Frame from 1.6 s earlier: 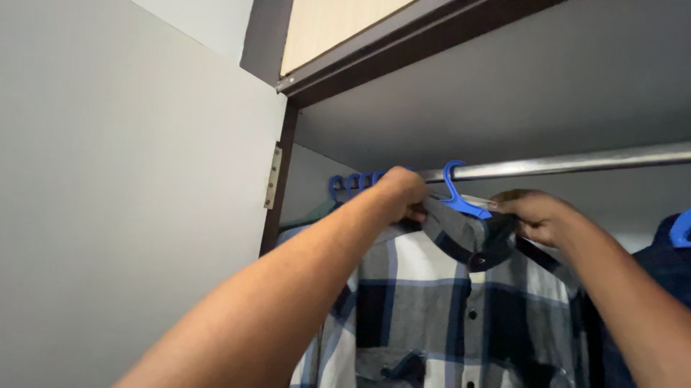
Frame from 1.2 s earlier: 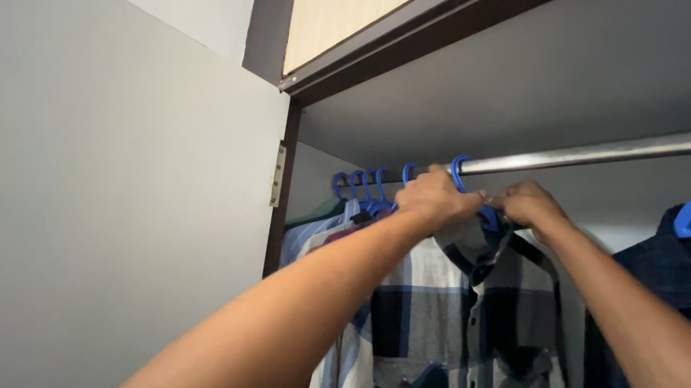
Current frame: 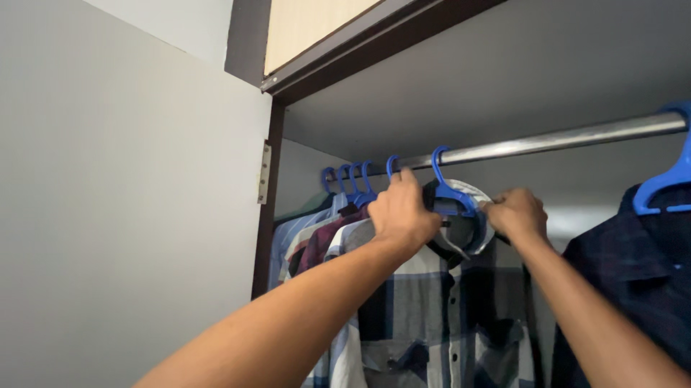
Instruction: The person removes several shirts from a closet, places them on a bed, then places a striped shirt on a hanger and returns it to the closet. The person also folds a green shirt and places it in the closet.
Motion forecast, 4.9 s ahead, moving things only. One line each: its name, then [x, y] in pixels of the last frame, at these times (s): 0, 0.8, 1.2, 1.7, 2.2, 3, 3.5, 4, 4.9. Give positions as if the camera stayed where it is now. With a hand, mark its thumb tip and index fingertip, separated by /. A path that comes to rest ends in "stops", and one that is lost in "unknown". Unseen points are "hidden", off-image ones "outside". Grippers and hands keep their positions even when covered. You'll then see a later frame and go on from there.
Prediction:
gray and white plaid shirt on hanger: [443, 302] [453, 308] [446, 308] [447, 307] [437, 300] [423, 312] [430, 311] [402, 304] [394, 315]
left hand: [446, 214]/[417, 201] [417, 197]/[409, 195] [404, 183]/[394, 184] [401, 192]/[399, 198] [412, 193]/[402, 193] [435, 237]/[404, 219] [409, 226]/[421, 206] [331, 222]/[325, 192] [371, 233]/[369, 231]
right hand: [482, 205]/[496, 205] [489, 190]/[482, 194] [496, 200]/[487, 197] [509, 216]/[499, 209] [483, 210]/[479, 205] [459, 230]/[470, 225] [490, 229]/[486, 222] [479, 250]/[476, 240] [390, 168]/[426, 166]

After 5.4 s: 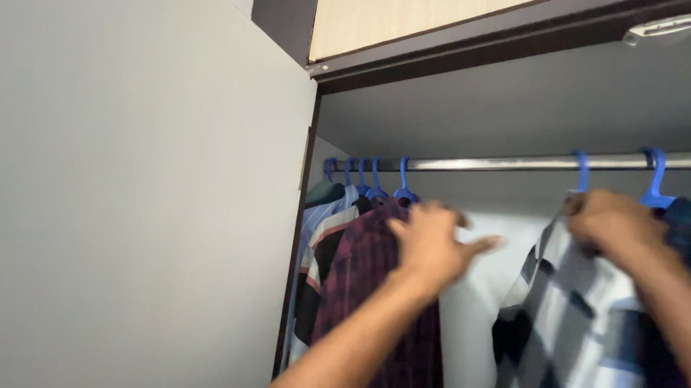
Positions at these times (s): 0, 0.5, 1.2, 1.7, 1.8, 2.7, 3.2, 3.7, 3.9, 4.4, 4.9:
gray and white plaid shirt on hanger: [572, 307] [603, 319] hidden hidden hidden hidden hidden hidden hidden hidden hidden
maroon checked shirt on hanger: [367, 275] [448, 279] [455, 293] [502, 213] [502, 213] [502, 213] [502, 213] [502, 213] hidden hidden hidden
black striped polo shirt on hanger: [315, 269] [315, 269] [353, 301] [422, 292] [436, 290] [460, 285] [449, 274] stops
light blue pinstriped shirt on hanger: [308, 237] [308, 237] [308, 237] [308, 237] [308, 237] [368, 285] [345, 287] [445, 295] [501, 284] [565, 264] [565, 264]
dark teal shirt on hanger: hidden hidden [287, 195] [287, 195] [287, 195] [287, 195] [276, 292] [344, 277] [371, 277] [440, 284] [419, 284]
left hand: [495, 246]/[460, 228] [498, 273]/[489, 256] [353, 251]/[342, 230] [388, 292]/[381, 276] [341, 266]/[326, 228] [350, 231]/[349, 237] [303, 232]/[291, 209] [318, 222]/[320, 224] [340, 215]/[345, 219] [407, 215]/[411, 212] [410, 216]/[397, 201]
right hand: [580, 230]/[579, 215] [548, 215]/[556, 186] [435, 227]/[446, 228] [373, 248]/[383, 239] [387, 252]/[401, 241] [398, 220]/[407, 207] [351, 212]/[338, 206] [456, 234]/[457, 241] [508, 227]/[510, 229] [499, 196]/[511, 197] [429, 208]/[441, 198]

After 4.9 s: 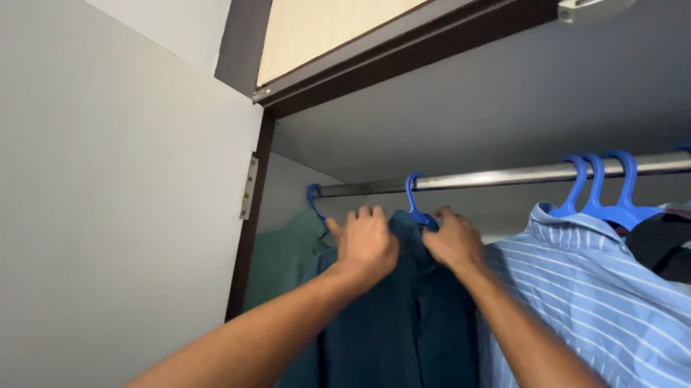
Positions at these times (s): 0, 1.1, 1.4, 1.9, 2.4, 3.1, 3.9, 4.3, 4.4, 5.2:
dark teal shirt on hanger: [399, 313] [389, 307] [390, 305] [395, 313] [405, 293] [412, 295] [402, 292] [397, 281] [402, 280] [354, 297]
left hand: [388, 236]/[377, 220] [384, 210]/[380, 208] [379, 195]/[379, 200] [374, 215]/[379, 222] [405, 192]/[394, 196] [403, 186]/[399, 190] [390, 220]/[379, 218] [376, 233]/[375, 236] [387, 252]/[386, 256] [353, 279]/[361, 279]
right hand: [422, 226]/[438, 214] [421, 210]/[438, 219] [433, 204]/[430, 208] [450, 232]/[443, 222] [462, 213]/[462, 197] [472, 196]/[467, 189] [466, 228]/[455, 225] [479, 219]/[480, 232] [466, 218]/[477, 229] [339, 225]/[345, 218]

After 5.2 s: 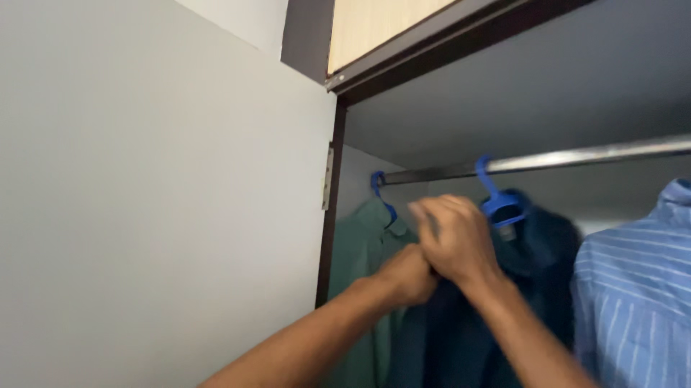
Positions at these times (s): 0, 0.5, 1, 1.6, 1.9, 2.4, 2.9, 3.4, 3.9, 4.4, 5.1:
dark teal shirt on hanger: [491, 302] [525, 292] [574, 286] [662, 273] stops
mint green shirt on hanger: [362, 275] [362, 275] [393, 294] [459, 287] [468, 289] [479, 290] [497, 299] [544, 300] [518, 293] [513, 291] [487, 282]
left hand: [432, 274]/[440, 274] [507, 277]/[497, 276] [379, 220]/[359, 193] [430, 206]/[430, 210] [448, 186]/[442, 209] [479, 190]/[440, 192] [475, 191]/[466, 172] [499, 186]/[486, 179] [474, 162]/[472, 168] [462, 169]/[470, 175] [470, 164]/[457, 167]
right hand: [420, 212]/[424, 204] [423, 237]/[428, 218] [536, 270]/[554, 244] [537, 221]/[557, 235] [493, 194]/[504, 225] [508, 218]/[514, 232] [529, 224]/[529, 210] [562, 199]/[563, 206] [544, 181]/[543, 189] [540, 188]/[528, 201] [546, 185]/[538, 184]

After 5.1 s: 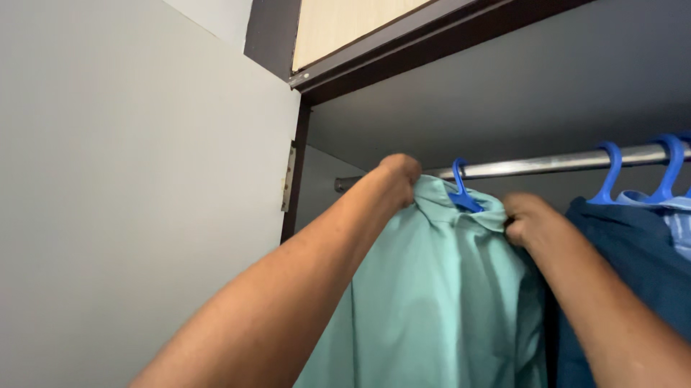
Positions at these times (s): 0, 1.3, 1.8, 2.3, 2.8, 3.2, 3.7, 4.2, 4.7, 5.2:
mint green shirt on hanger: [432, 296] [426, 299] [421, 314] [427, 316] [425, 323] [428, 322] [472, 300] [458, 293] [434, 283] [449, 281]
left hand: [425, 177]/[414, 178] [412, 202]/[405, 189] [401, 233]/[392, 222] [426, 239]/[412, 220] [396, 221]/[380, 210] [399, 244]/[379, 226] [460, 195]/[458, 197] [441, 199]/[441, 196] [438, 169]/[432, 176] [439, 176]/[429, 189]
right hand: [497, 199]/[490, 198] [485, 184]/[483, 186] [466, 208]/[478, 225] [478, 228]/[496, 211] [485, 229]/[478, 220] [475, 251]/[489, 229] [506, 189]/[503, 174] [493, 188]/[481, 188] [474, 180]/[471, 172] [490, 175]/[484, 176]

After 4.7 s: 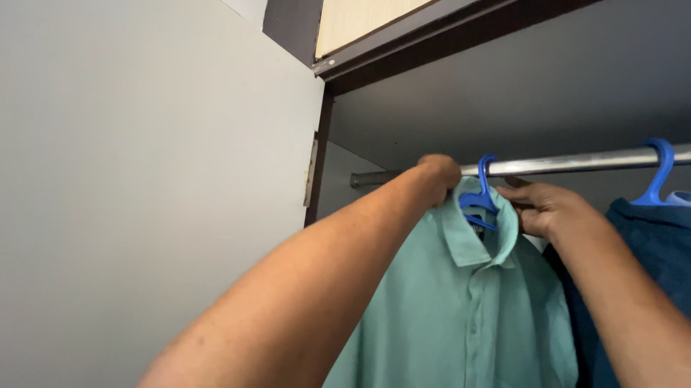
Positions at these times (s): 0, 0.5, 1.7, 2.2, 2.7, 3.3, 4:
light blue pinstriped shirt on hanger: [678, 199] [678, 199] [678, 199] [678, 199] [678, 199] outside outside
dark teal shirt on hanger: [648, 269] [648, 269] outside outside outside [445, 366] outside
mint green shirt on hanger: [459, 302] [476, 301] [355, 217] stops
left hand: [462, 175]/[454, 182] [463, 184]/[451, 197] [509, 213]/[516, 190] outside [601, 255]/[563, 235] [401, 236]/[403, 234] [619, 229]/[546, 265]
right hand: [503, 188]/[499, 179] [520, 183]/[513, 184] outside outside [564, 290]/[567, 290] outside [659, 311]/[680, 319]

